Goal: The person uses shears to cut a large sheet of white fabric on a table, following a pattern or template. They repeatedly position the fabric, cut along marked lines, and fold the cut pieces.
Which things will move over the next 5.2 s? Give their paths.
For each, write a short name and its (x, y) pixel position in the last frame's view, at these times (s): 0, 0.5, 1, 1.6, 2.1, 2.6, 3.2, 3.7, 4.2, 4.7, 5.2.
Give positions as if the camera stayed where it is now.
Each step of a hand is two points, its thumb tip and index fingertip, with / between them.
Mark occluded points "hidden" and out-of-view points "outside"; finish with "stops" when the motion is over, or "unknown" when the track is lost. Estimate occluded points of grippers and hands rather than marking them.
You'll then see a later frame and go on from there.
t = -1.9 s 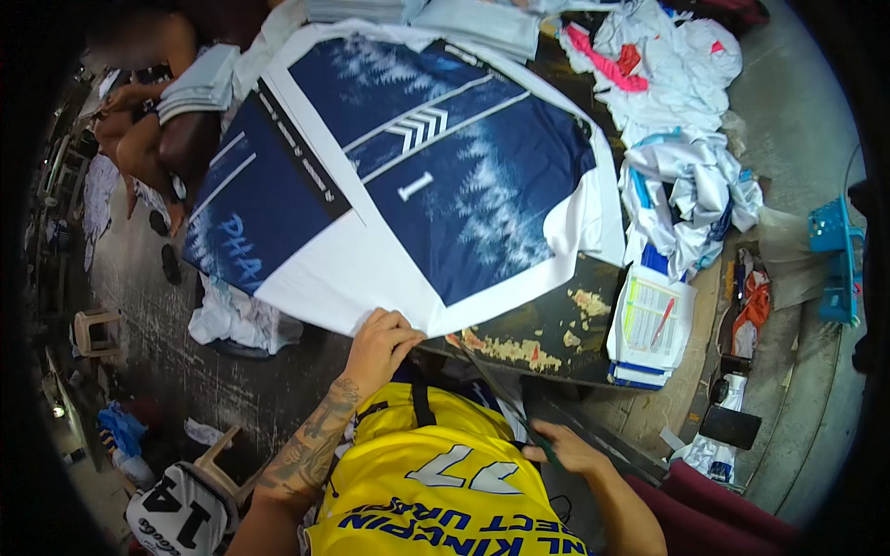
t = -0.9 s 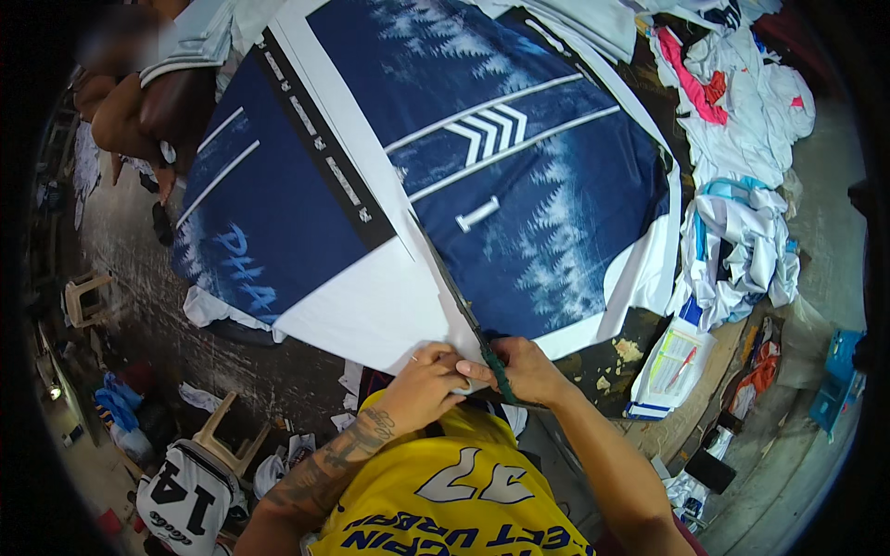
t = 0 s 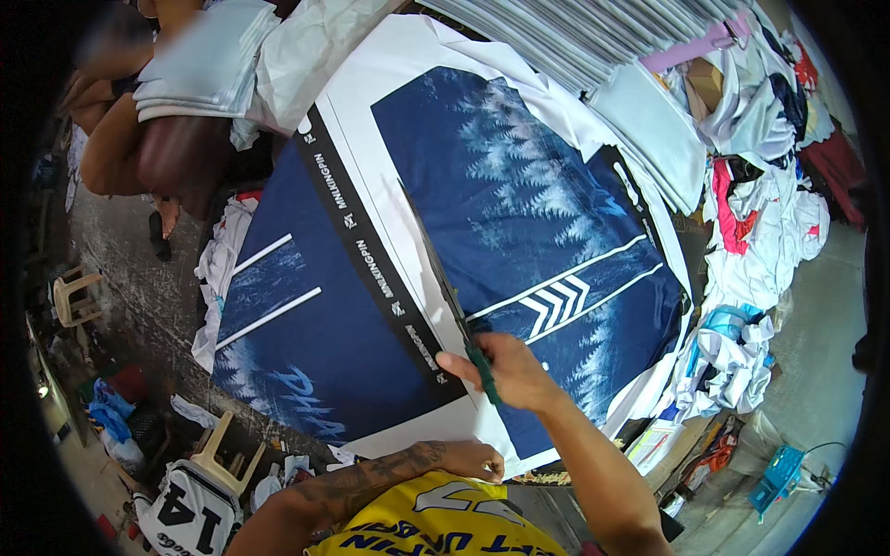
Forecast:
large dark-handled shears: (456, 309) (411, 204) (569, 372) (636, 448) stops
navy printed fabric panel with NTOM and number 1: (535, 250) (559, 251) (559, 251) (559, 251) (552, 294) (462, 316) (498, 294) (580, 451) stops
navy printed fabric panel with PHA and pale reverse: (334, 306) (333, 321) (383, 357) (368, 432) (472, 249) (160, 299) (197, 179) (273, 438) outside outside (661, 319)
left hand: (497, 482)/(494, 477) (331, 187)/(315, 184) (270, 320)/(212, 309) (469, 354)/(465, 332) (421, 176)/(412, 173) (279, 210)/(256, 183) (162, 231)/(140, 234) (236, 414)/(222, 396) outside (397, 537)/(407, 504) (271, 225)/(271, 203)
right hand: (441, 365)/(470, 373) (384, 228)/(430, 267) (538, 418)/(553, 421) (611, 458)/(616, 459) (529, 450)/(550, 427) (629, 375)/(645, 362) (603, 393)/(626, 375) unknown

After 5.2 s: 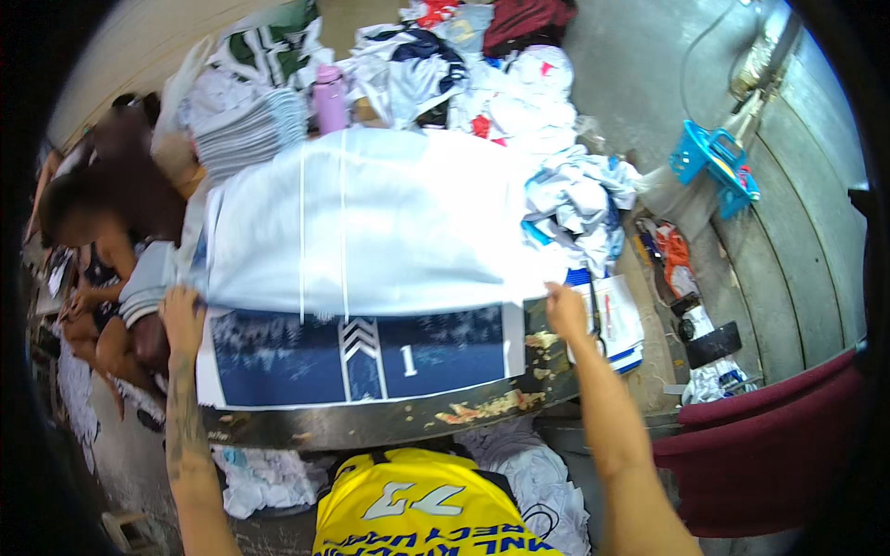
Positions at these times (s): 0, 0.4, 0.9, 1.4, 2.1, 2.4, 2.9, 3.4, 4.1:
navy printed fabric panel with NTOM and number 1: (364, 350) (364, 350) (268, 389) outside hidden hidden hidden hidden hidden
navy printed fabric panel with PHA and pale reverse: (375, 222) (388, 306) (366, 288) hidden outside (392, 433) (321, 363) (297, 277) (345, 332)
left hand: (200, 310)/(196, 298) (238, 388)/(236, 375) (239, 377)/(232, 362) (294, 294)/(292, 288) (83, 304)/(84, 286) unknown
right hand: (549, 299)/(545, 284) (528, 352)/(544, 353) (637, 167)/(640, 148) unknown

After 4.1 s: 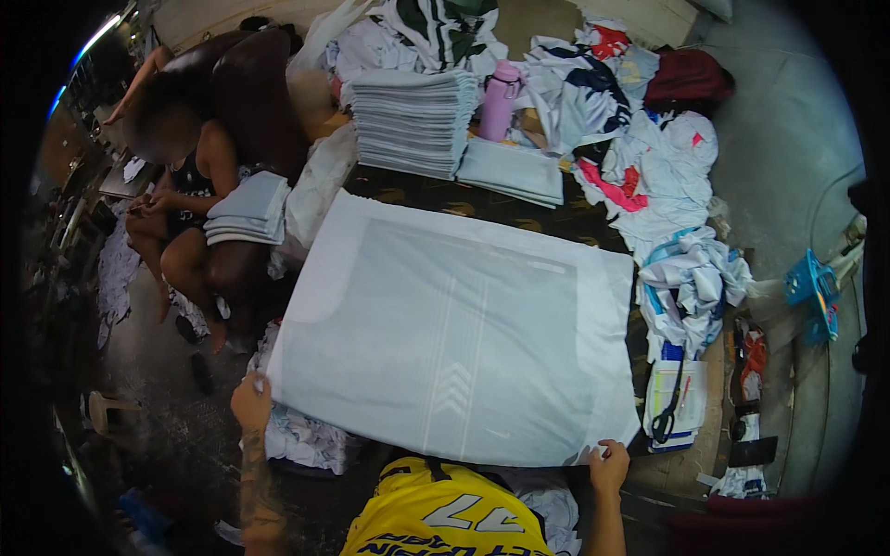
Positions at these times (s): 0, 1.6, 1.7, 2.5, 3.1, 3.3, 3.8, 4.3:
large dark-handled shears: (670, 406) (670, 406) (670, 406) (667, 406) (558, 524) (545, 486) (559, 460) (578, 428)
navy printed fabric panel with PHA and pale reverse: (456, 334) (494, 334) (495, 334) (489, 334) (494, 348) (502, 352) (493, 349) (485, 348)
left hand: (264, 382)/(259, 377) (517, 268)/(522, 251) (520, 262)/(524, 245) (548, 309)/(550, 305) (535, 445)/(536, 440) (535, 452)/(539, 444) (530, 462)/(540, 451) (530, 466)/(540, 453)
right hand: (595, 450)/(600, 446) (608, 335)/(614, 318) (607, 337)/(613, 319) (651, 437)/(667, 422) outside (515, 522)/(518, 517) (529, 486)/(529, 505) (555, 445)/(549, 471)

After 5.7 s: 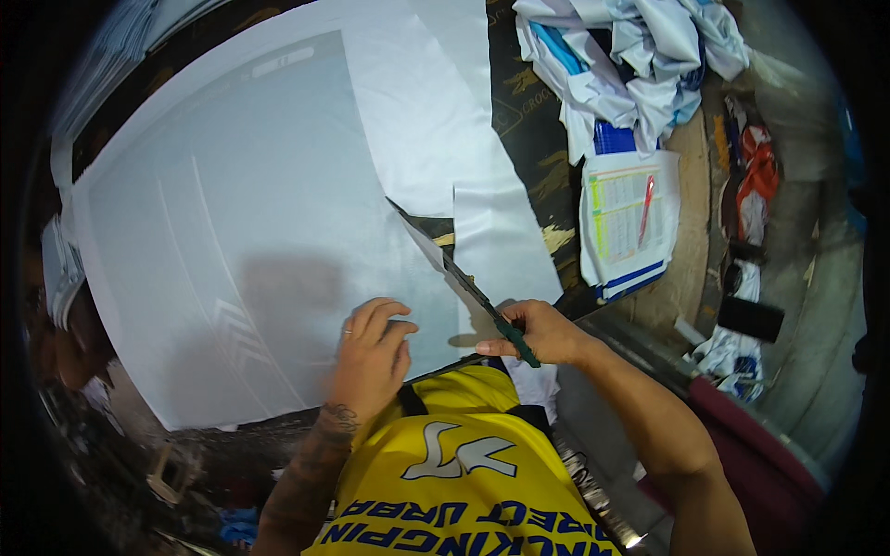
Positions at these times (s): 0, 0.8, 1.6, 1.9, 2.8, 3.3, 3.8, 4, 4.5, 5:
large dark-handled shears: (473, 289) (385, 205) (419, 99) (430, 37) (340, 39) (259, 68) (193, 105) (169, 121) (140, 139) (145, 109)
navy printed fabric panel with PHA and pale reverse: (250, 229) (235, 219) (211, 211) (217, 221) (205, 212) (219, 221) (193, 229) (209, 233) (241, 228) (255, 226)
left hand: (402, 346)/(412, 333) (389, 364)/(395, 357) (357, 199)/(352, 160) (350, 121)/(342, 83) (360, 121)/(350, 82) (383, 123)/(365, 85) (281, 216)/(275, 187) (299, 251)/(296, 220) (305, 261)/(312, 240) (422, 265)/(408, 184)
right hand: (482, 354)/(515, 348) (363, 276)/(400, 307) (427, 137)/(472, 177) (481, 63)/(502, 52) (383, 52)/(429, 27) (286, 81)/(341, 43) (213, 122)/(258, 68) (183, 138)/(226, 84) (150, 156)/(176, 98) (165, 139)/(203, 90)

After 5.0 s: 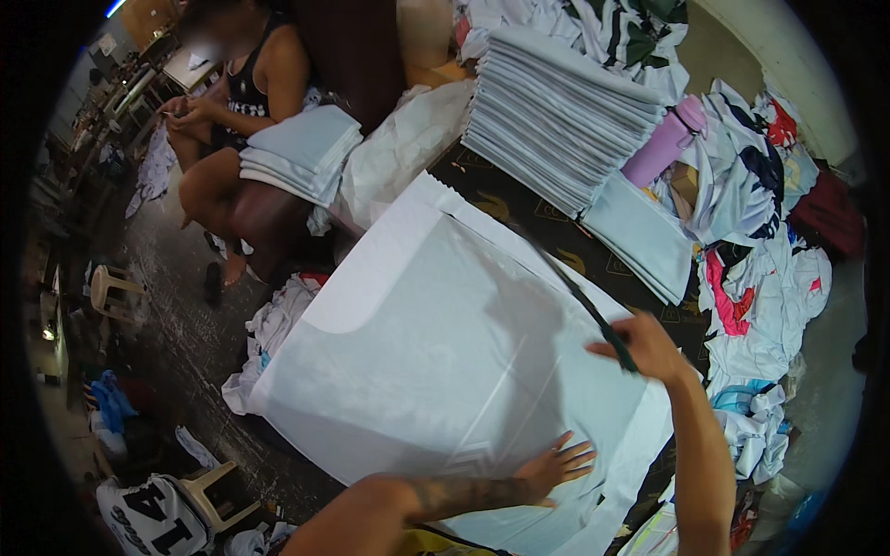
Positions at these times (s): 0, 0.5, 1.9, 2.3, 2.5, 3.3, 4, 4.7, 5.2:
large dark-handled shears: (584, 302) (567, 547) (433, 487) (376, 503) (363, 437) (357, 494) (371, 433) (398, 469) (457, 470)
navy printed fabric panel with PHA and pale reverse: (466, 375) (552, 400) (562, 411) stops
white fabric offcut: hidden hidden (397, 407) (416, 346) (425, 343) (426, 345) (425, 348) (425, 345) (420, 336)
left hand: (567, 506)/(598, 465) (424, 464)/(414, 455) (347, 504)/(368, 507) (397, 384)/(404, 369) (395, 392)/(401, 368) (397, 382)/(408, 356) (396, 395)/(406, 365) (393, 396)/(403, 364) (386, 401)/(396, 366)
right hand: (586, 352)/(620, 357) outside (418, 527)/(439, 538) (345, 515)/(328, 520) (323, 441)/(299, 436) (311, 511)/(302, 512) (328, 413)/(309, 410) (355, 468)/(342, 483) (423, 500)/(423, 518)

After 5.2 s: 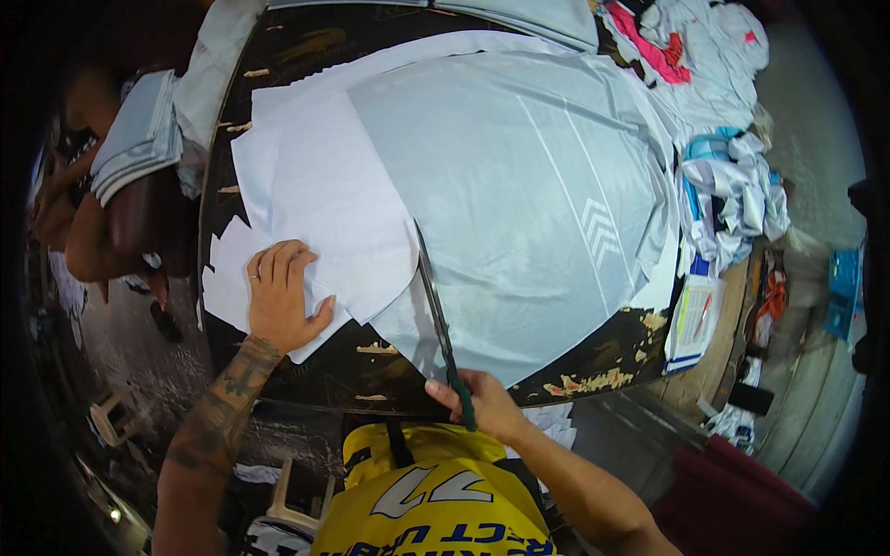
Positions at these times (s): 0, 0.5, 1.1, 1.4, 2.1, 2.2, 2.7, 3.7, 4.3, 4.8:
large dark-handled shears: (442, 331) (437, 256) (443, 248) (430, 241) (395, 174) (395, 172) (671, 329) (688, 326) stops
white fabric offcut: (317, 208) (312, 205) (317, 215) (317, 206) (316, 207) (312, 199) outside (676, 378) hidden hidden
left hand: (326, 299)/(311, 256) (331, 305)/(312, 262) (335, 312)/(317, 269) (334, 317)/(316, 274) (339, 314)/(322, 273) (341, 315)/(323, 270) outside (601, 367)/(608, 351) (385, 120)/(379, 105) (432, 105)/(418, 96)
right hand: (427, 386)/(444, 405) (436, 320)/(470, 341) (449, 312)/(470, 325) (436, 301)/(461, 317) (386, 215)/(426, 245) (383, 207)/(425, 235) (640, 349)/(646, 359) (665, 389)/(662, 380) (421, 348)/(431, 327) (475, 323)/(472, 325)

